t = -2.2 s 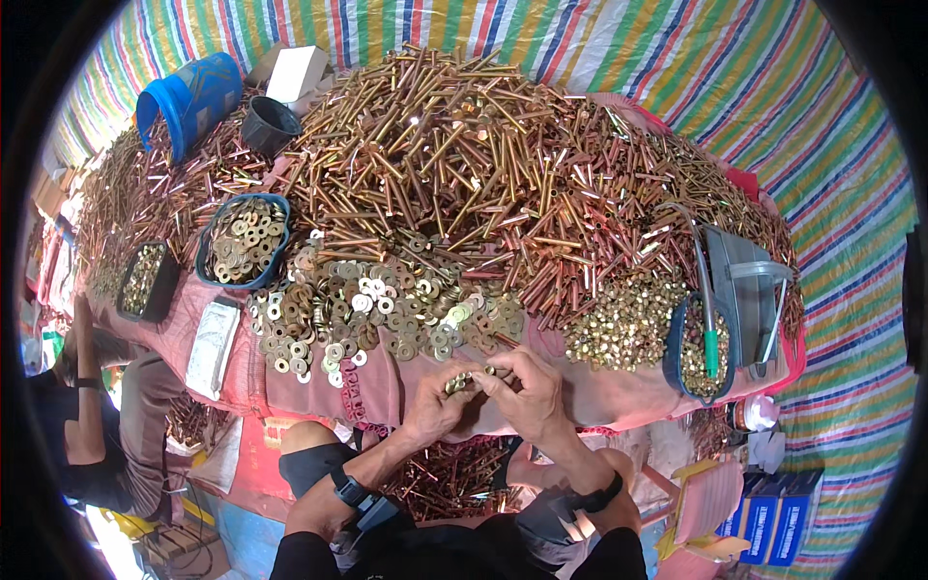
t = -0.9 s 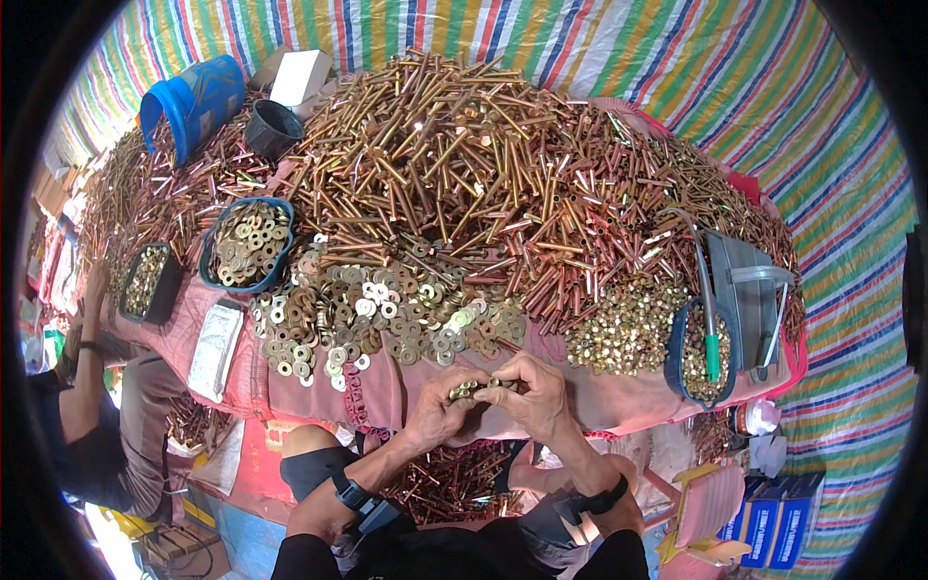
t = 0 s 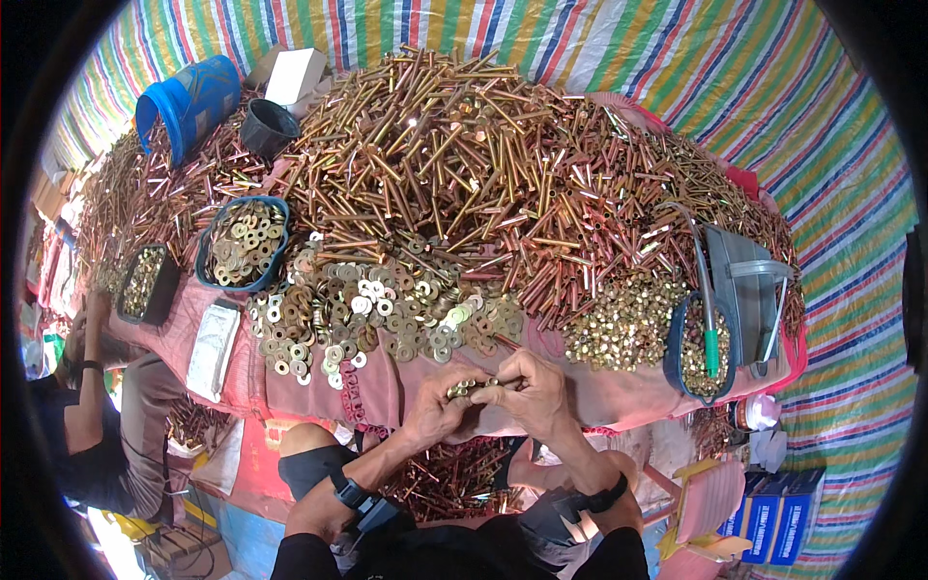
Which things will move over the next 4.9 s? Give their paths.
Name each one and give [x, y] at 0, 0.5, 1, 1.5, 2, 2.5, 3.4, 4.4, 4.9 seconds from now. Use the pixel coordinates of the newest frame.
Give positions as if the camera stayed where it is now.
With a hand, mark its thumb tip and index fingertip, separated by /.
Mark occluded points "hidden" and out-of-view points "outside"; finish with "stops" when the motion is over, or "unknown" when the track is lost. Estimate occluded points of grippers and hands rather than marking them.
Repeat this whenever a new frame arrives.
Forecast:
copper sleeve anchor bolt: [505, 383] [505, 388] [495, 418] hidden hidden hidden hidden hidden hidden
copper anchor sleeve: [508, 342] [508, 342] [508, 342] [507, 345] [506, 349] [511, 347] [490, 368] [483, 371] [468, 375]
right hand: [480, 392]/[496, 375] [482, 397]/[500, 381] [503, 385]/[503, 382] [495, 353]/[494, 334] [497, 347]/[500, 348] [504, 348]/[507, 344] [506, 369]/[504, 357] [474, 373]/[481, 344] [569, 345]/[575, 330]

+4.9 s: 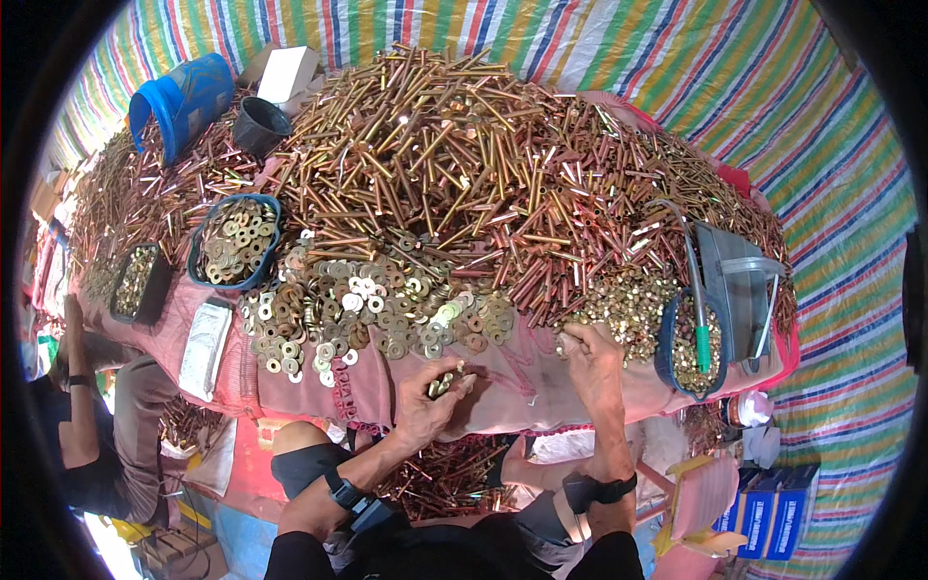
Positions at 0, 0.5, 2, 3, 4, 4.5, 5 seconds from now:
bunch of brass bolts with washers: [441, 384] [439, 381] [437, 381] [443, 382] [439, 381] [443, 384] [443, 365]
copper anchor sleeve: [460, 371] [458, 370] [457, 371] [464, 374] [467, 377] [502, 369] hidden
small brass nut: hidden hidden [555, 353] [474, 374] [474, 375] hidden hidden
left hand: [467, 384]/[462, 366] [464, 382]/[463, 366] [469, 382]/[468, 370] [473, 384]/[471, 375] [469, 383]/[468, 377] [472, 384]/[475, 379] [466, 362]/[475, 344]
right hand: [560, 341]/[566, 327] [556, 358]/[567, 352] [551, 359]/[561, 354] [480, 377]/[475, 358] [469, 386]/[483, 368] [488, 374]/[493, 360] [496, 344]/[505, 333]

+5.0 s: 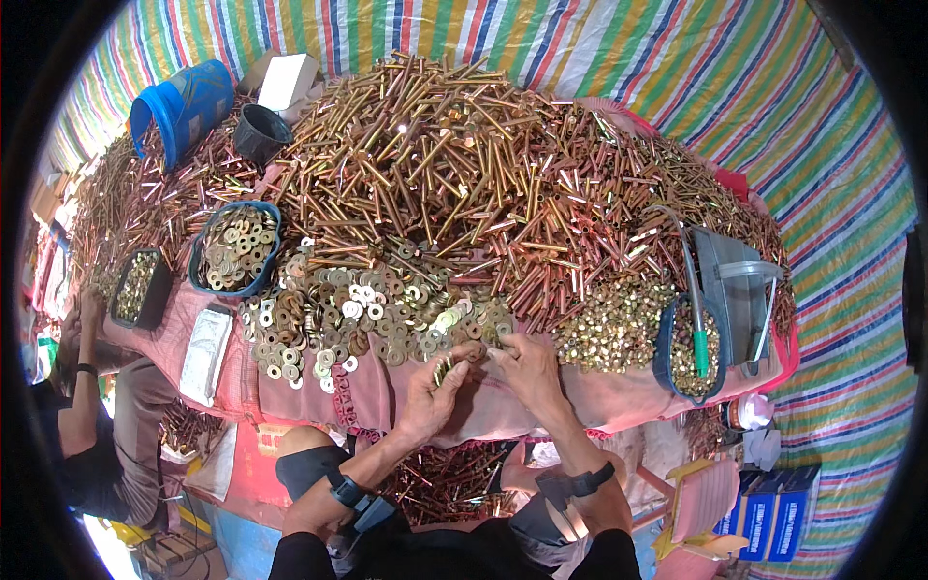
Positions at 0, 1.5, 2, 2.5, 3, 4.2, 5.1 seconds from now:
bunch of brass bolts with washers: [442, 371] [448, 384] [446, 378] [441, 375] [446, 379] [440, 391] [446, 387]
copper anchor sleeve: hidden [481, 269] [476, 268] [473, 340] [489, 326] [450, 376] [455, 372]
left hand: [465, 368]/[474, 351] [464, 384]/[471, 356] [462, 376]/[470, 363] [459, 372]/[460, 353] [462, 376]/[468, 350] [453, 383]/[459, 363] [455, 382]/[464, 357]
right hand: [495, 350]/[504, 340] [473, 294]/[464, 265] [481, 285]/[487, 272] [483, 341]/[486, 324] [491, 338]/[520, 285] [551, 347]/[566, 344] [551, 347]/[561, 344]

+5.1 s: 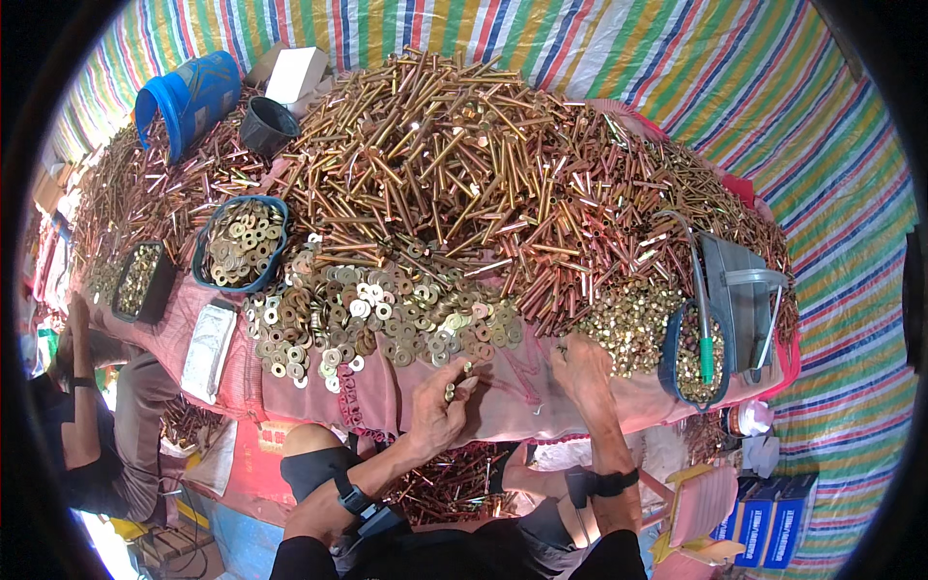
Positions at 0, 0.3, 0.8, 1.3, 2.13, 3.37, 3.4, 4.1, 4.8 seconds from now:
bunch of brass bolts with washers: [452, 389] [458, 393] [459, 395] [458, 395] [456, 393] [436, 398] [435, 397] [471, 400] [462, 391]
copper anchor sleeve: [463, 374] [470, 379] [475, 381] [491, 373] [480, 375] [488, 418] [490, 426] hidden hidden
small brass nut: [561, 348] [540, 353] [478, 375] [484, 372] [481, 373] hidden hidden hidden hidden
left hand: [461, 383]/[471, 358] [468, 384]/[480, 360] [460, 391]/[478, 366] [463, 390]/[479, 368] [464, 387]/[481, 370] [460, 399]/[470, 372] [458, 396]/[465, 368] [474, 406]/[489, 376] [471, 396]/[467, 352]
right hand: [558, 350]/[568, 347] [540, 360]/[535, 352] [483, 377]/[477, 360] [472, 380]/[484, 369] [470, 386]/[483, 370] [485, 397]/[493, 394] [486, 401]/[493, 399] [496, 280]/[494, 261] [514, 321]/[532, 319]

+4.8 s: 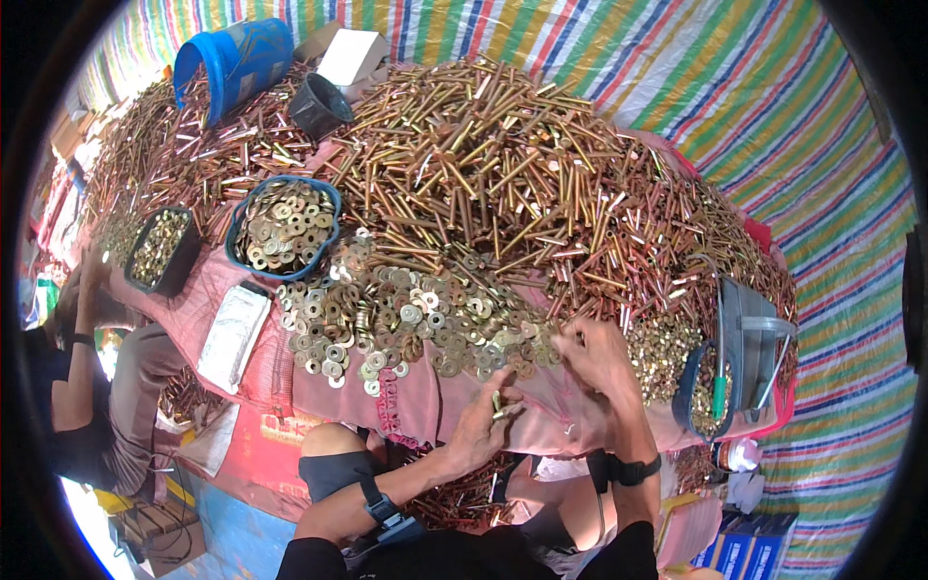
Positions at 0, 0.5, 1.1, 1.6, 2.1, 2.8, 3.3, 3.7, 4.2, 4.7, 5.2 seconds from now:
copper anchor sleeve: [568, 333] [589, 356] [620, 391] [620, 391] [620, 391] [620, 391] [620, 391] [620, 391] [620, 404] [608, 424] [630, 422]
brass washer: hidden hidden hidden [509, 399] [498, 418] hidden hidden hidden hidden hidden hidden
brass washer: hidden hidden hidden hidden [543, 358] [506, 420] [492, 411] [482, 404] [494, 407] [497, 407] hidden
left hand: [504, 410]/[508, 367] [505, 407]/[519, 368] [508, 414]/[526, 373] [501, 412]/[520, 377] [514, 404]/[524, 378] [521, 409]/[522, 391] [514, 404]/[518, 393] [512, 404]/[501, 366] [516, 407]/[516, 394] stops
right hand: [556, 343]/[571, 342] [557, 364]/[563, 349] [526, 397]/[522, 402] [578, 370]/[577, 365] [542, 363]/[549, 349] [520, 414]/[515, 420] [582, 375]/[585, 378] [572, 384]/[581, 379] [574, 390]/[577, 384] [572, 399]/[572, 395] [548, 394]/[556, 370]

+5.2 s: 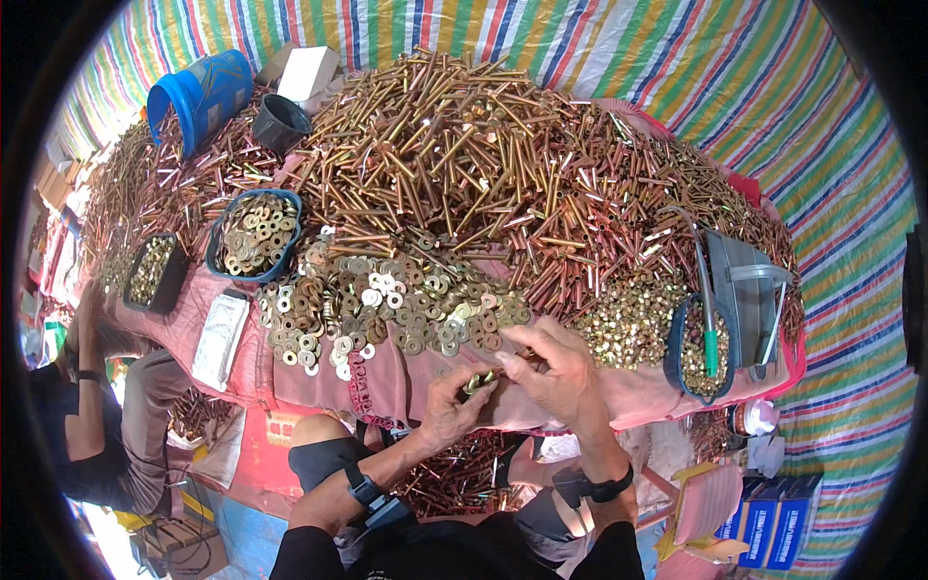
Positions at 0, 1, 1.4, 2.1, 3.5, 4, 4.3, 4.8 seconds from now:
copper anchor sleeve: [525, 358] [496, 369] hidden hidden hidden hidden hidden hidden
copper anchor sleeve: [550, 342] [550, 342] [526, 353] [499, 367] [481, 373] stops
small brass nut: hidden hidden hidden hidden hidden [561, 346] [523, 347] [492, 366]
right hand: [505, 359]/[510, 334] [554, 363]/[565, 355] [514, 367]/[524, 335] [487, 383]/[500, 339] [568, 358]/[576, 350] [561, 351]/[563, 347] [533, 343]/[530, 331] [498, 356]/[498, 343]

